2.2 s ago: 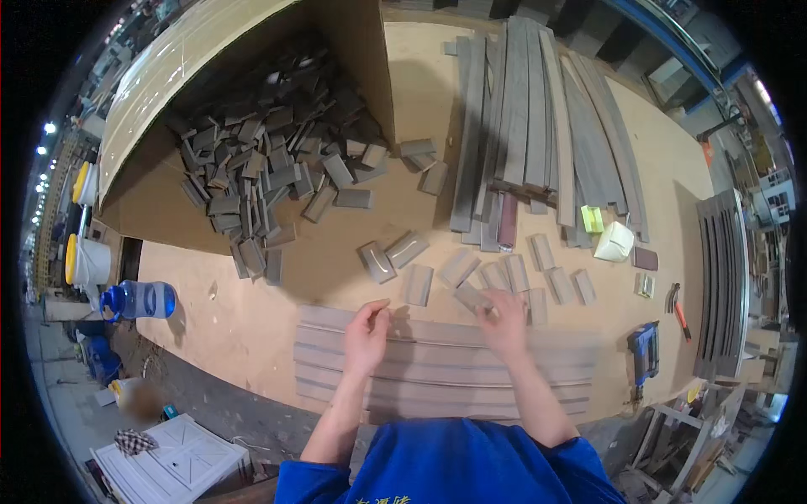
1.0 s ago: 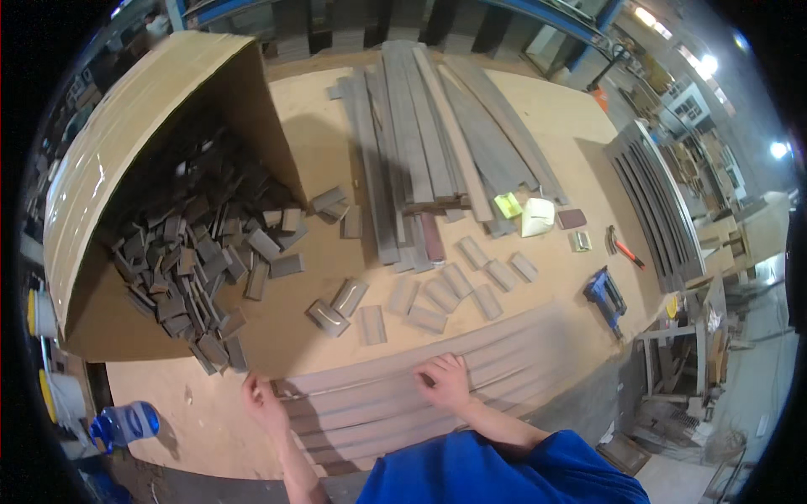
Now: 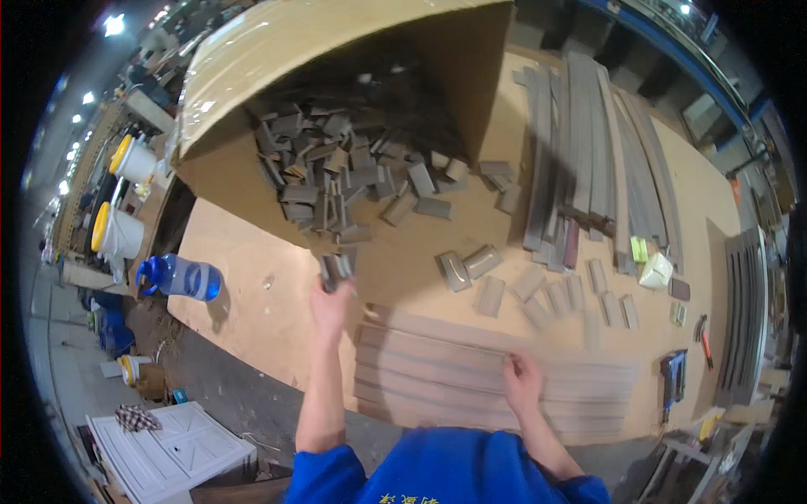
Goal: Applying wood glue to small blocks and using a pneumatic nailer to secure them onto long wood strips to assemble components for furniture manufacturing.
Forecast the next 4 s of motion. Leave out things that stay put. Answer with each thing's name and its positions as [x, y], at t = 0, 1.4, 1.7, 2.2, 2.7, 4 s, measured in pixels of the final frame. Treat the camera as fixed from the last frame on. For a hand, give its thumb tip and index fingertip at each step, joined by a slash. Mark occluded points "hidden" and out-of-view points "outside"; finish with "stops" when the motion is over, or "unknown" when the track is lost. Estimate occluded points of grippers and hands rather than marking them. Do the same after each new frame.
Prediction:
small gray-brown wood block: [330, 270] [391, 276] [416, 272] [417, 257] stops
small gray-brown wood block: hidden [476, 350] [475, 351] [477, 351] [477, 347] [414, 287]
small gray-brown wood block: hidden [490, 366] [494, 366] [492, 365] [491, 372] [516, 357]
left hand: [349, 277]/[340, 277] [401, 274]/[397, 259] [419, 291]/[426, 272] [462, 336]/[462, 323] [472, 349]/[471, 353] [389, 278]/[382, 266]
right hand: [503, 364]/[504, 356] [488, 361]/[480, 352] [497, 363]/[489, 351] [493, 363]/[488, 354] [476, 371]/[484, 352] [514, 360]/[511, 332]

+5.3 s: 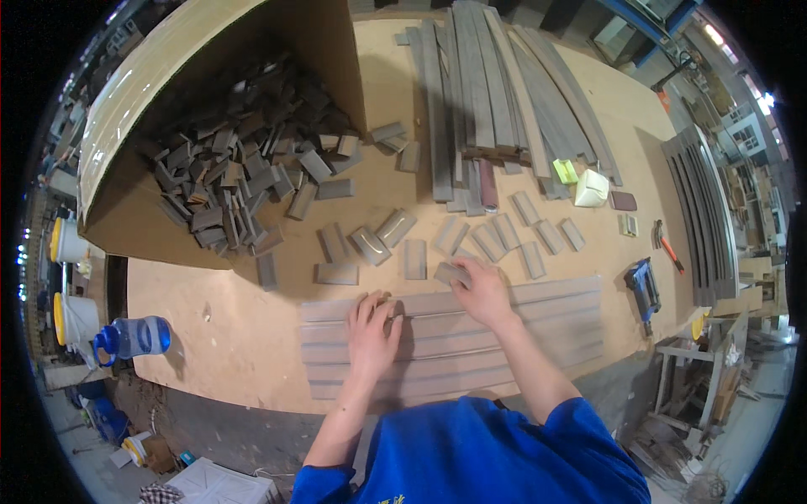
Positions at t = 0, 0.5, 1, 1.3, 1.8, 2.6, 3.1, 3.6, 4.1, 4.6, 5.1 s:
white plastic glue bag: [591, 189] [591, 189] [591, 189] [591, 189] [591, 189] [548, 274] [580, 297] [589, 303] [591, 301] [586, 297] [583, 302]
left hand: [398, 322]/[393, 305] [394, 322]/[387, 301] [389, 320]/[382, 301] [391, 324]/[379, 300] [387, 332]/[373, 308] [552, 300]/[541, 274] [598, 319]/[601, 285] [612, 322]/[616, 310] [598, 309]/[597, 296] [593, 341]/[592, 319] [595, 310]/[592, 297]
right hand: [455, 285]/[454, 265] [453, 288]/[449, 274] [527, 292]/[531, 280] [555, 279]/[559, 269] [560, 273]/[565, 259] [568, 284]/[565, 258] [613, 292]/[592, 277] [632, 298]/[610, 282] [632, 296]/[612, 284] [631, 293]/[612, 275] [624, 303]/[609, 283]

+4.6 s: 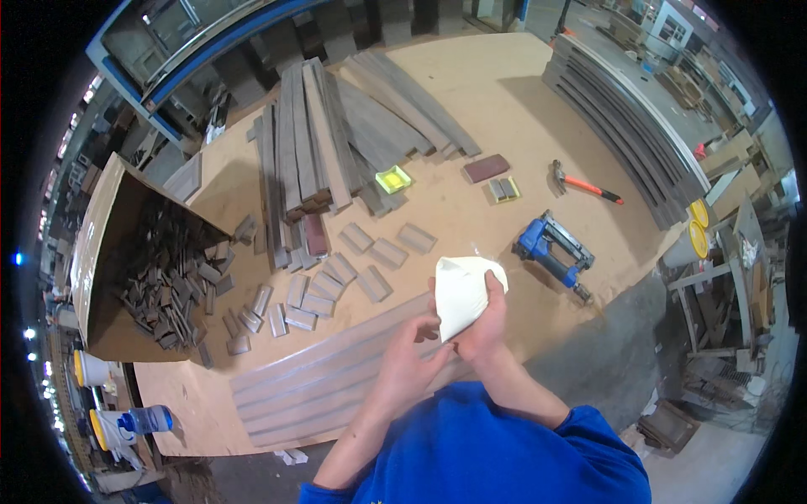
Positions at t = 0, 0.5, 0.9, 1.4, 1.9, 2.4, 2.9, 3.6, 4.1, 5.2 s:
white plastic glue bag: [464, 294] [455, 302] [457, 308] [489, 253] [454, 218] [460, 222] [479, 230] [424, 231] [437, 231] [426, 263]
left hand: [447, 346]/[435, 323] [405, 317]/[396, 304] [401, 316]/[393, 311] [331, 344]/[322, 334] [335, 349]/[325, 338] stops
right hand: [490, 273]/[451, 264] [471, 291]/[450, 274] [467, 301]/[450, 282] [492, 231]/[475, 229] [430, 206]/[439, 200] [437, 210]/[447, 202] [457, 219]/[464, 212] [399, 221]/[407, 215] [410, 221]/[417, 212] [398, 256]/[406, 246]

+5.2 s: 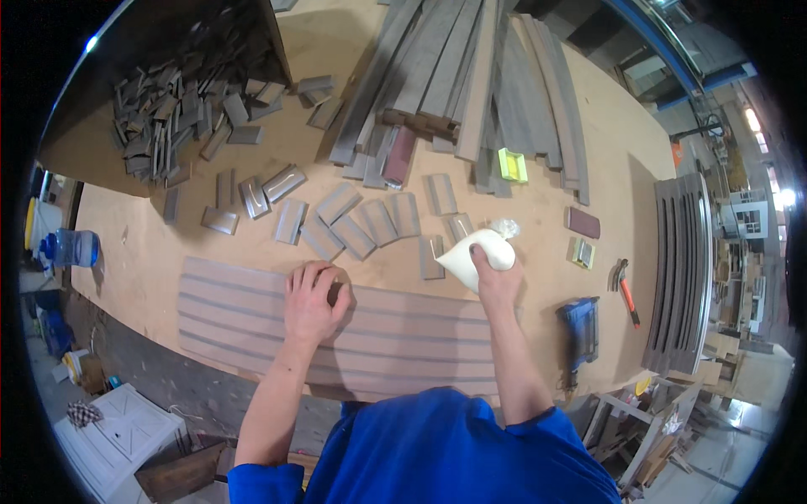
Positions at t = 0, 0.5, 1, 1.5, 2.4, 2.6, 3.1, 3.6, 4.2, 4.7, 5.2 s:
white plastic glue bag: [473, 257] [488, 248] [479, 183] [485, 213] [509, 319] [516, 323] [508, 273] [445, 197] [451, 227] [415, 201] [427, 227]
long light-tan wood strip: [480, 73] [480, 73] [480, 73] [480, 73] [476, 60] [478, 40] stops
left hand: [344, 290]/[339, 273] [343, 290]/[338, 274] [344, 290]/[339, 275] [344, 291]/[339, 275] [476, 175]/[467, 158] [462, 177]/[453, 162] [266, 271]/[260, 253] stops
right hand: [472, 245]/[482, 238] [493, 237]/[498, 231] [487, 164]/[492, 166] [492, 196]/[496, 196] [543, 312]/[514, 294] [548, 316]/[520, 297] [541, 262]/[508, 248] [445, 180]/[454, 177] [450, 216]/[458, 209] [412, 186]/[421, 180] [423, 214]/[435, 209]

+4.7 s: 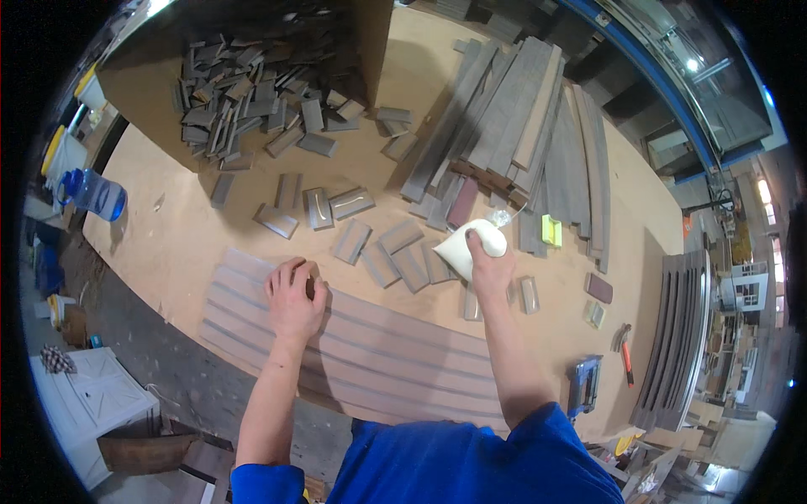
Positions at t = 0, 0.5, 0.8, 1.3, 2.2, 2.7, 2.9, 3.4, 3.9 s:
white plastic glue bag: [468, 247] [472, 272] [471, 269] [442, 256] [415, 244] [424, 263] [432, 268] [426, 232] [451, 219]
right hand: [469, 234]/[476, 229] [472, 260]/[481, 258] [478, 256]/[481, 252] [443, 242]/[449, 237] [413, 230]/[423, 223] [421, 251]/[431, 244] [430, 258]/[439, 250] [428, 214]/[435, 209] [451, 202]/[459, 199]

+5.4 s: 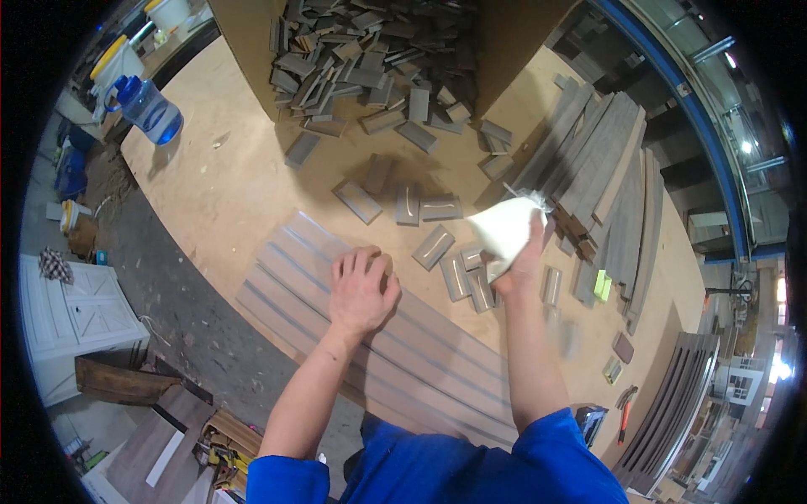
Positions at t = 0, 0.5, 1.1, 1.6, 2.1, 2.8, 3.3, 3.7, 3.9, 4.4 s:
white plastic glue bag: [506, 231] [443, 182] [425, 157] [430, 164] [386, 174] [433, 217] [501, 393] [524, 421] [533, 405] [594, 316]
left hand: [392, 278]/[388, 260] [398, 281]/[392, 262] [398, 282]/[392, 263] [398, 283]/[393, 265] [400, 282]/[394, 263] [396, 282]/[390, 263] [382, 274]/[382, 260] [502, 446]/[513, 413] [522, 427]/[533, 403] [575, 324]/[583, 304]
right hand: [538, 208]/[505, 204] [447, 156]/[450, 156] [417, 138]/[428, 140] [425, 146]/[437, 147] [381, 159]/[390, 157] [435, 204]/[442, 196] [526, 388]/[507, 369] [543, 429]/[534, 403] [546, 419]/[544, 400] [598, 328]/[610, 314]

